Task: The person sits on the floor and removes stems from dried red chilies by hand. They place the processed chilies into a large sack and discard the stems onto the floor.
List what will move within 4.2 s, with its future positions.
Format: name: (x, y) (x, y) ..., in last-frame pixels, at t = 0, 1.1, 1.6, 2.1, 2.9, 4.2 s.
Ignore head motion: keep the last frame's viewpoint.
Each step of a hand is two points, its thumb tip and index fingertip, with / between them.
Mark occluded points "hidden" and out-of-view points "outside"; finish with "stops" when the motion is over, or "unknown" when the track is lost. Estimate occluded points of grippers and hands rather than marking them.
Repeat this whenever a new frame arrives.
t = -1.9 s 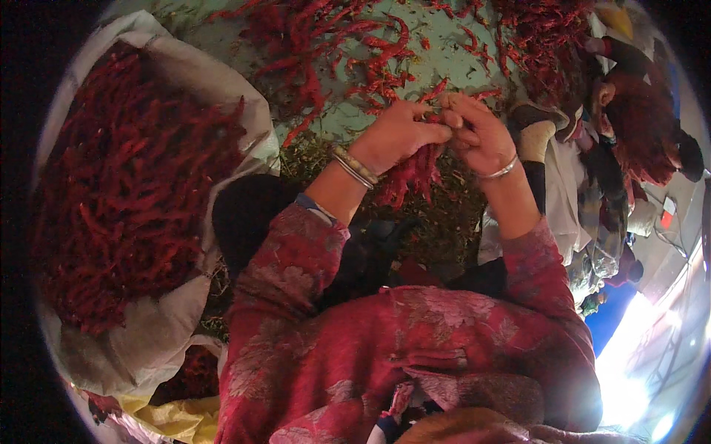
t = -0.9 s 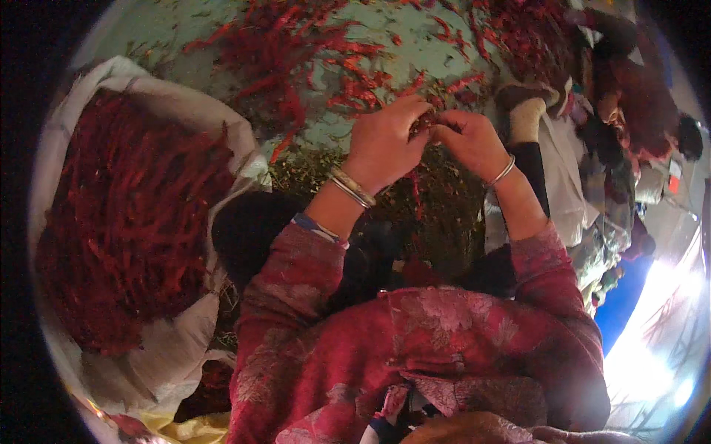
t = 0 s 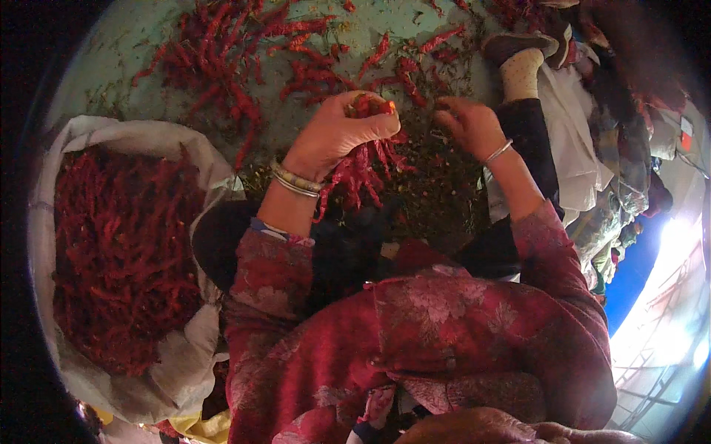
bunch of dried red chilies: (361, 161) (378, 196) (380, 189) (377, 142) (376, 173) (369, 151)
dark red dried chili: (408, 65) (408, 65) (412, 61) (407, 85) hidden hidden
left hand: (394, 117)/(392, 117) (415, 172)/(412, 162) (418, 157)/(410, 157) (381, 103)/(381, 97) (405, 139)/(404, 133) (390, 92)/(386, 93)
right hand: (441, 113)/(447, 107) (426, 162)/(431, 177) (426, 76)/(426, 57) (415, 89)/(413, 86) (418, 98)/(408, 111) (429, 98)/(421, 95)

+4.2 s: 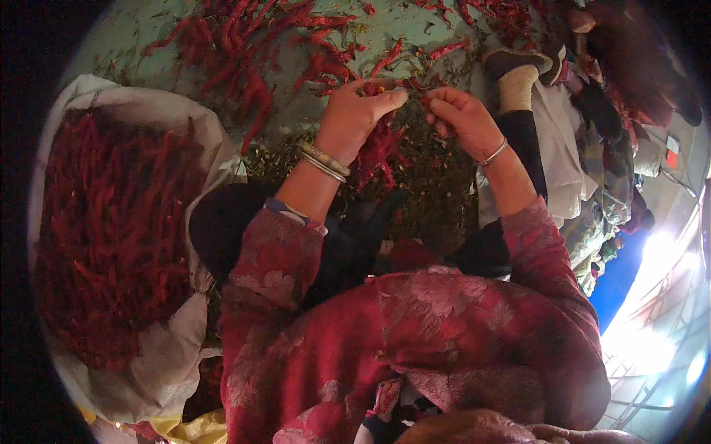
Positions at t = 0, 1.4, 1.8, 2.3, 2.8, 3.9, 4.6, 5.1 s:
bunch of dried red chilies: (378, 147) (394, 167) (388, 179) (386, 166) (392, 154) (377, 156) (389, 140) (393, 168)
long dried red chili: hidden hidden hidden hidden hidden (353, 20) (371, 19) hidden
left hand: (402, 92)/(396, 93) (414, 126)/(419, 113) (434, 150)/(430, 148) (432, 119)/(426, 119) (418, 102)/(421, 103) (417, 103)/(415, 108) (402, 86)/(397, 81) (427, 130)/(421, 125)
right hand: (433, 102)/(424, 100) (437, 126)/(436, 128) (448, 151)/(449, 153) (402, 46)/(399, 40) (347, 17)/(347, 9) (388, 23)/(387, 23) (402, 33)/(403, 27) (441, 115)/(444, 124)

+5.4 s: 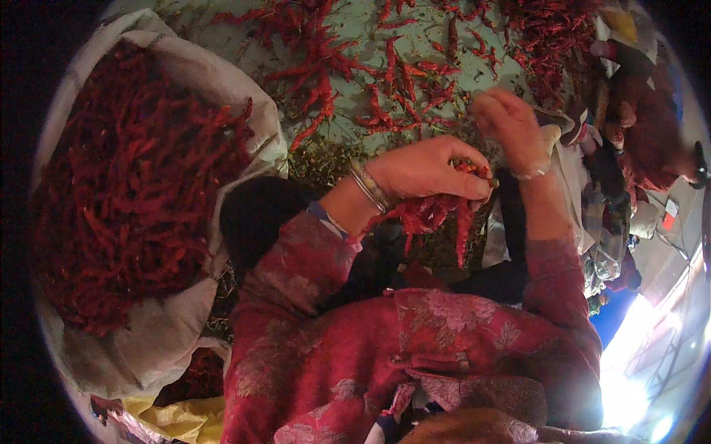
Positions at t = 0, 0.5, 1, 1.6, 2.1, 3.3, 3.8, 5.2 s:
bunch of dried red chilies: (435, 210) (437, 205) (436, 194) (435, 215) (439, 200) (428, 184) (434, 186) (439, 205)
left hand: (485, 194)/(482, 192) (482, 181)/(477, 177) (467, 154)/(472, 134) (487, 198)/(488, 200) (476, 167)/(476, 166) (456, 145)/(450, 139) (457, 156)/(455, 150) (464, 183)/(468, 183)
right hand: (482, 102)/(474, 107) (422, 72)/(429, 68) (480, 152)/(479, 146) (430, 118)/(431, 107) (460, 90)/(458, 81) (462, 155)/(460, 144) (457, 166)/(458, 152) (494, 171)/(488, 181)

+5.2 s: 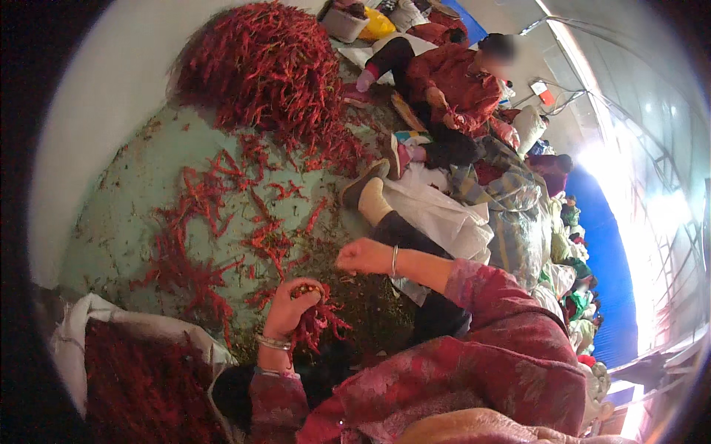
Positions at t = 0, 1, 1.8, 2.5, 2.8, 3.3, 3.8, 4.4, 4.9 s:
bunch of dried red chilies: (317, 319) (319, 337) (309, 313) (293, 300) (298, 303) (311, 316) (315, 324) (312, 312) (348, 354)
dried red chili with stem: hidden hidden (302, 231) (313, 271) (317, 280) hidden hidden hidden hidden
left hand: (317, 295)/(321, 291) (329, 305)/(334, 300) (308, 279)/(304, 277) (282, 268)/(279, 265) (289, 269)/(283, 263) (309, 284)/(306, 278) (320, 291)/(318, 288) (309, 281)/(301, 271) (354, 322)/(343, 312)
right hand: (339, 266)/(346, 272) (244, 317)/(219, 315) (295, 215)/(290, 218) (305, 256)/(299, 251) (310, 277)/(301, 271) (304, 263)/(300, 264) (291, 231)/(292, 224) (321, 266)/(325, 264) (363, 313)/(363, 316)

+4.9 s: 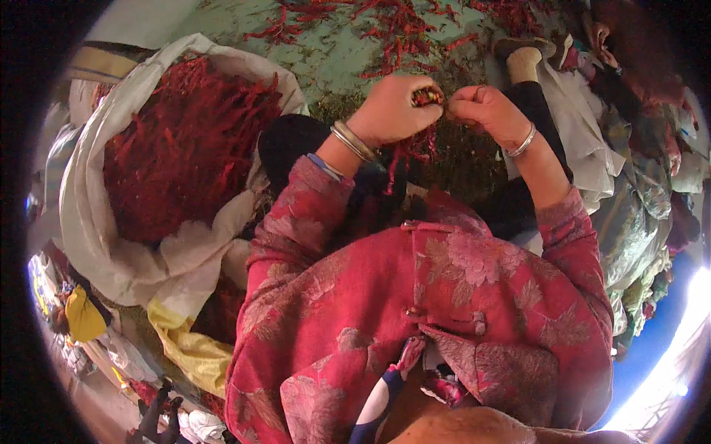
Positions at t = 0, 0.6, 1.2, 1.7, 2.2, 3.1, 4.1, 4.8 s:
bunch of dried red chilies: (413, 140) (280, 254) (226, 297) hidden hidden hidden (200, 351) (184, 307)
left hand: (439, 109)/(435, 97) (237, 241)/(245, 225) (207, 318)/(207, 311) (220, 312)/(223, 307) (253, 284)/(218, 290) (242, 268)/(232, 267) (196, 350)/(180, 336) (172, 318)/(162, 297)
right hand: (454, 107)/(453, 115) (502, 112)/(501, 121) (472, 99)/(470, 107) (461, 103)/(460, 111) (464, 108)/(461, 116) (390, 101)/(394, 111) (431, 101)/(430, 108) (449, 114)/(446, 120)

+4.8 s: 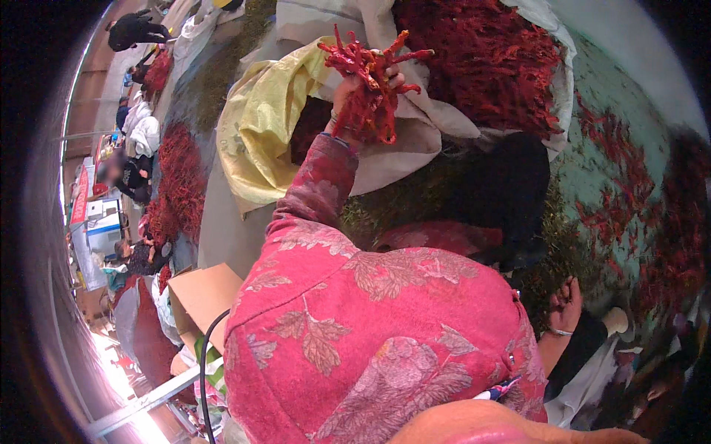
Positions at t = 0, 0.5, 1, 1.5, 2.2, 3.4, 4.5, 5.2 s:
bunch of dried red chilies: (372, 80) (475, 132) (492, 174) (497, 177) (449, 7) hidden hidden hidden
orange discolored chili: hidden hidden (513, 175) (569, 187) (543, 242) (536, 238) (545, 238) hidden
left hand: (356, 66)/(377, 53) (459, 117)/(492, 109) (487, 161)/(519, 160) (482, 165)/(519, 160) (448, 1)/outside (381, 149)/(381, 139) (535, 211)/(518, 219) (591, 197)/(590, 202)
right hand: (577, 280)/(571, 279) (564, 240)/(572, 228) (504, 196)/(518, 180) (580, 201)/(574, 191) (551, 252)/(547, 247) (542, 244)/(539, 238) (551, 247)/(547, 241) (594, 252)/(595, 252)

